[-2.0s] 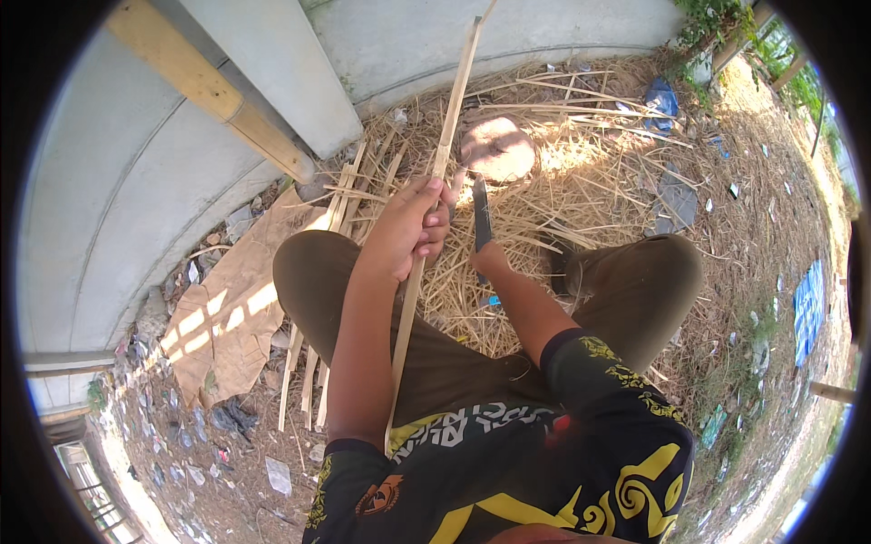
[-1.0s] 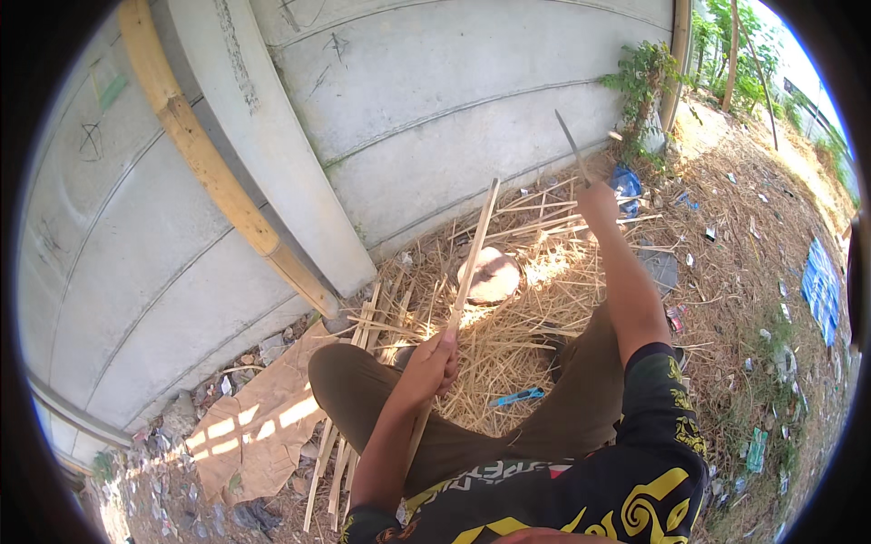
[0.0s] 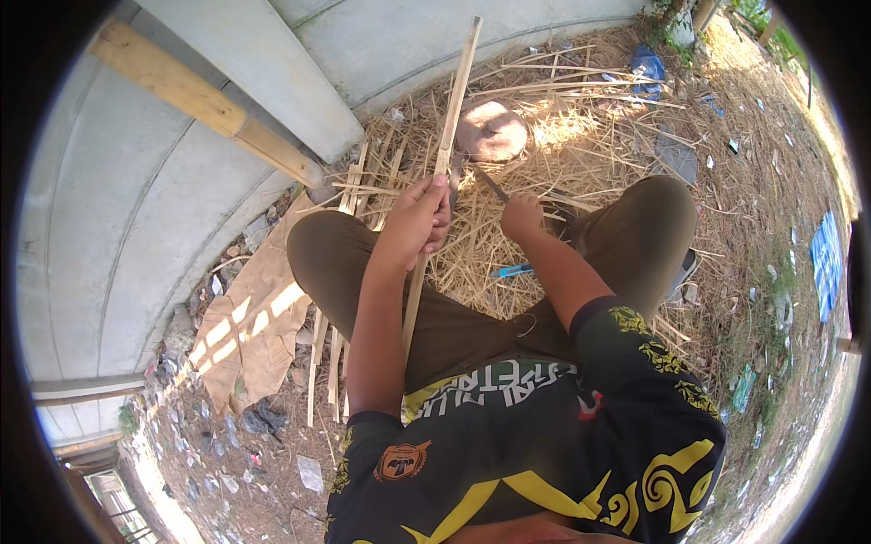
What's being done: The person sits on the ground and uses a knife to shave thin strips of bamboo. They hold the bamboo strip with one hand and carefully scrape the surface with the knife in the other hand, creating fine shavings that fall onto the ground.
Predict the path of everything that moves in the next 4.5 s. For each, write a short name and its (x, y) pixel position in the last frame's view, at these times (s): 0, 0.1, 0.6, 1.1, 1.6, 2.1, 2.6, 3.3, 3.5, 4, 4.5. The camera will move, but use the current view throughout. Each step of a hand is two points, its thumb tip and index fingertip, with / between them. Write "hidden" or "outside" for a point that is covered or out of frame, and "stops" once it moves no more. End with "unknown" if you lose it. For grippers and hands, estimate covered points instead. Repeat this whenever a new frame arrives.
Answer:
long bamboo strip: (435, 204) (420, 214) (442, 201) (442, 212) (455, 218) (440, 223) (444, 221) (461, 269) (448, 233) (435, 225) (466, 221)
large black-bladed knife: (495, 189) (485, 207) (494, 217) stops
blue utility knife: (513, 271) (513, 271) (514, 210) (511, 112) (513, 118) (510, 140) (536, 123) (622, 62) (587, 88) (501, 152) (558, 79)
left hand: (440, 178)/(441, 205) (432, 185)/(433, 212) (447, 187)/(448, 216) (471, 201)/(445, 223) (480, 208)/(465, 226) (461, 204)/(448, 221) (466, 216)/(449, 234) (472, 277)/(467, 294) (448, 221)/(459, 235) (436, 191)/(444, 211) (467, 205)/(472, 228)
right hand: (507, 214)/(512, 206) (499, 248)/(500, 239) (498, 265)/(498, 257) (495, 128)/(504, 124) (485, 122)/(487, 121) (471, 147)/(474, 148) (489, 128)/(490, 129) (569, 63)/(568, 63) (537, 92)/(541, 93) (463, 161)/(469, 159) (511, 78)/(513, 76)

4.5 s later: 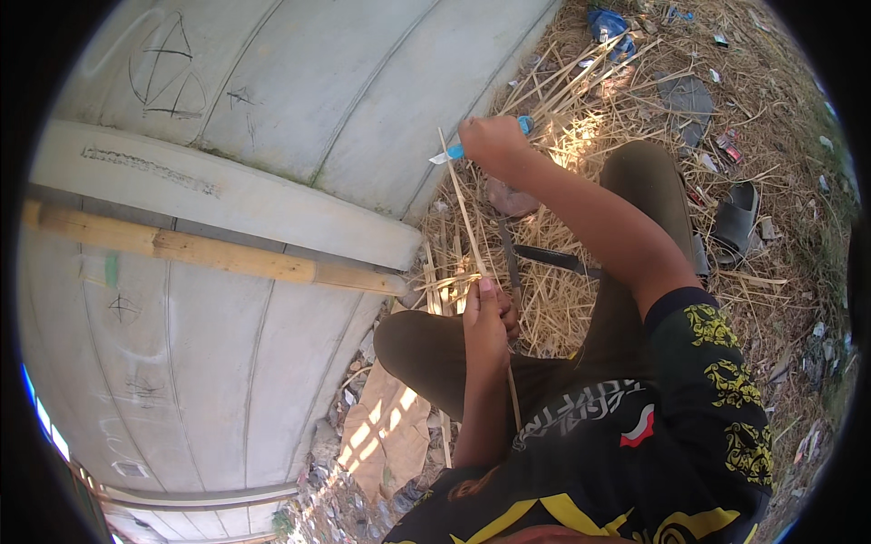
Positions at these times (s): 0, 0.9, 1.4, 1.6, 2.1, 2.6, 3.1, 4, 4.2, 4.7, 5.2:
long bamboo strip: (490, 292) (460, 288) (462, 287) (457, 289) (482, 285) (454, 289) (465, 285) (466, 301) (471, 324) (462, 326) (476, 323)
blue utility knife: (485, 140) (474, 193) (473, 194) (471, 196) (476, 162) (469, 192) (475, 136) (472, 160) (474, 181) (473, 162) (472, 154)
left hand: (484, 279)/(497, 295) (459, 274)/(473, 279) (459, 276)/(474, 281) (455, 279)/(473, 288) (482, 279)/(499, 290) (460, 280)/(480, 294) (461, 272)/(481, 289) (466, 293)/(481, 307) (474, 315)/(490, 329) (465, 325)/(478, 330) (481, 320)/(491, 334)
right hand: (481, 142)/(481, 139) (464, 201)/(470, 192) (455, 202)/(460, 195) (458, 201)/(462, 196) (464, 160)/(469, 156) (460, 186)/(464, 182) (467, 151)/(468, 149) (464, 171)/(466, 170) (468, 178)/(471, 177) (464, 174)/(470, 172) (464, 157)/(467, 152)

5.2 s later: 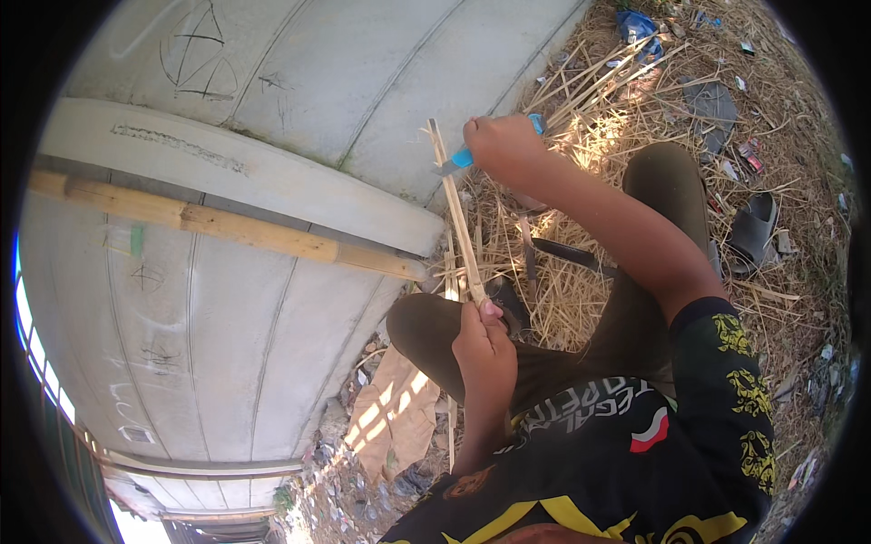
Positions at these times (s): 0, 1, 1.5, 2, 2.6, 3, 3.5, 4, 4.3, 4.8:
long bamboo strip: (483, 306) (510, 375) (447, 349) (450, 340) (451, 351) (473, 377) (435, 351) (492, 266) (498, 279) (507, 273)
blue utility knife: (490, 146) (539, 66) (448, 224) (460, 206) (451, 199) (461, 186) (445, 160) (529, 201) (528, 220) (528, 211)
left hand: (488, 303)/(497, 318) (512, 374)/(520, 387) (448, 347)/(465, 358) (452, 338)/(466, 350) (454, 352)/(471, 366) (480, 383)/(492, 395) (437, 350)/(458, 354) (478, 237)/(497, 242) (484, 246)/(500, 250) (493, 240)/(506, 241)
right hand: (483, 148)/(485, 144) (527, 72)/(533, 81) (439, 231)/(443, 230) (451, 208)/(453, 207) (438, 196)/(440, 193) (447, 175)/(450, 170) (435, 166)/(457, 169) (486, 182)/(502, 205) (491, 230)/(506, 233) (494, 214)/(505, 217)

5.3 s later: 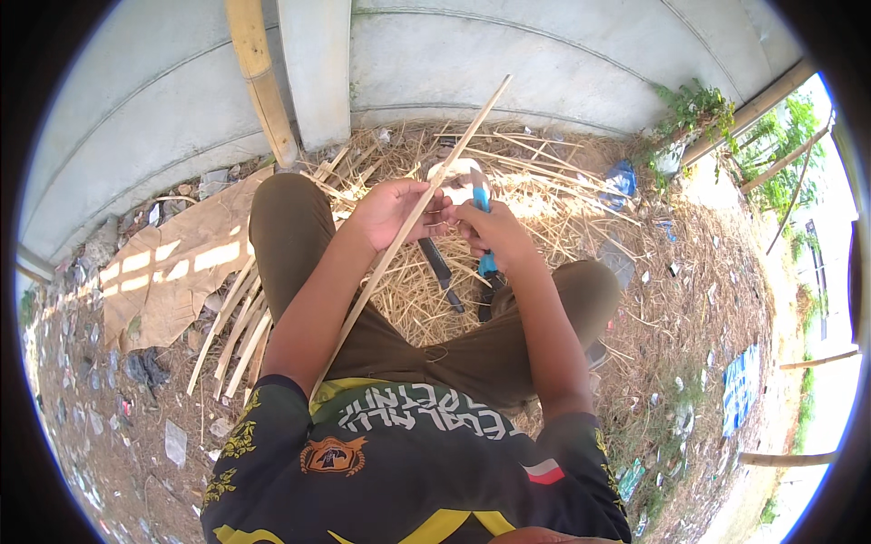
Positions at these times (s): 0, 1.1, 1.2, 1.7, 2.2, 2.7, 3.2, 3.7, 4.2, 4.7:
long bamboo strip: (414, 218) (407, 198) (405, 197) (404, 199) (403, 199) (416, 198) (417, 187) (420, 195) (420, 198) (424, 193)
blue utility knife: (483, 222) (438, 237) (436, 236) (430, 243) (430, 244) (444, 236) stops
left hand: (425, 181)/(441, 193) (433, 137)/(451, 147) (433, 131)/(452, 141) (429, 127)/(451, 140) (433, 129)/(451, 139) (433, 148)/(455, 163) (424, 153)/(433, 172) (427, 153)/(446, 175) stops
right hand: (455, 207)/(455, 216) (403, 215)/(407, 225) (398, 221)/(402, 231) (393, 229)/(395, 237) (391, 232)/(398, 238) (407, 220)/(414, 226) (406, 218)/(415, 229) (411, 220)/(421, 229) stops

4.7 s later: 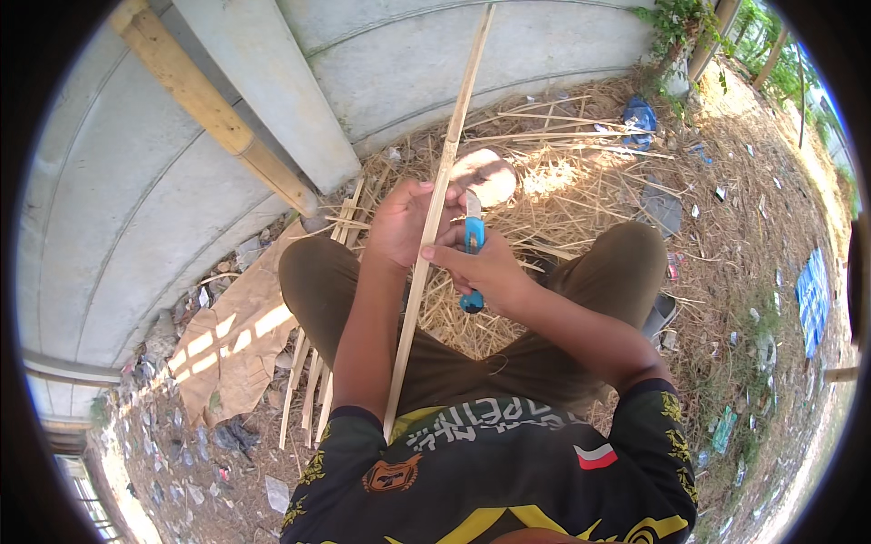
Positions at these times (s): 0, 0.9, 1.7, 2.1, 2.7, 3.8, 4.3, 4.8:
blue utility knife: (474, 253) (473, 255) (471, 255) (471, 258) (471, 257) (462, 274) (463, 271) (470, 261)
right hand: (430, 254)/(441, 256) (430, 255)/(444, 257) (428, 257)/(441, 259) (428, 257)/(439, 258) (428, 257)/(440, 256) (419, 278)/(432, 280) (419, 280)/(431, 282) (427, 269)/(440, 269)

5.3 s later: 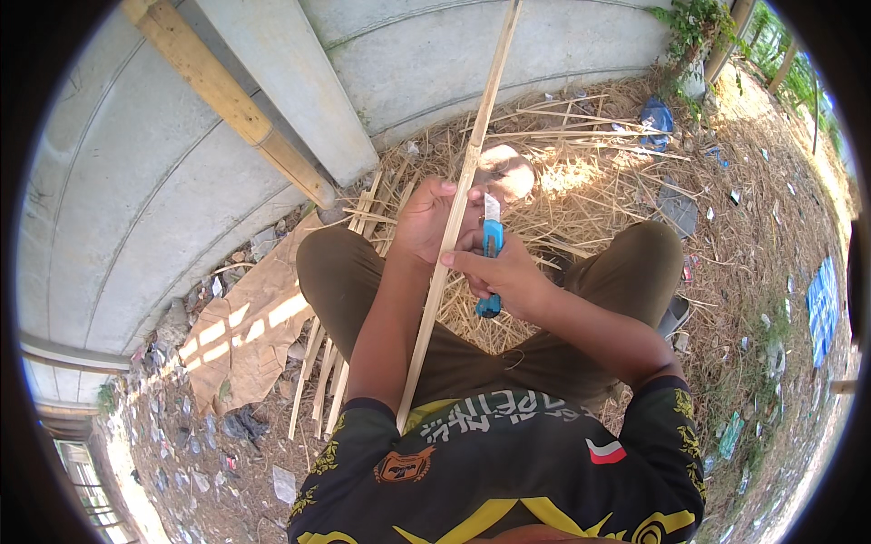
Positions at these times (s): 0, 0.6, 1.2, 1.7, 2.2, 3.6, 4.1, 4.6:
long bamboo strip: (457, 214) (457, 214) (452, 217) (448, 221) (444, 228) (449, 203) (498, 224) (528, 253)
blue utility knife: (491, 256) (491, 256) (485, 271) (478, 283) (471, 295) (514, 214) (542, 194) (639, 138)
left hand: (445, 185)/(468, 199) (447, 185)/(468, 197) (445, 180)/(467, 194) (438, 178)/(462, 189) (438, 179)/(460, 192) (451, 169)/(469, 194) (503, 190)/(502, 228) (536, 238)/(531, 274)
right hand: (450, 261)/(462, 262) (450, 260)/(462, 262) (441, 279)/(455, 280) (435, 295)/(449, 295) (430, 307)/(443, 309) (483, 236)/(497, 236) (517, 178)/(536, 184) (626, 124)/(628, 138)

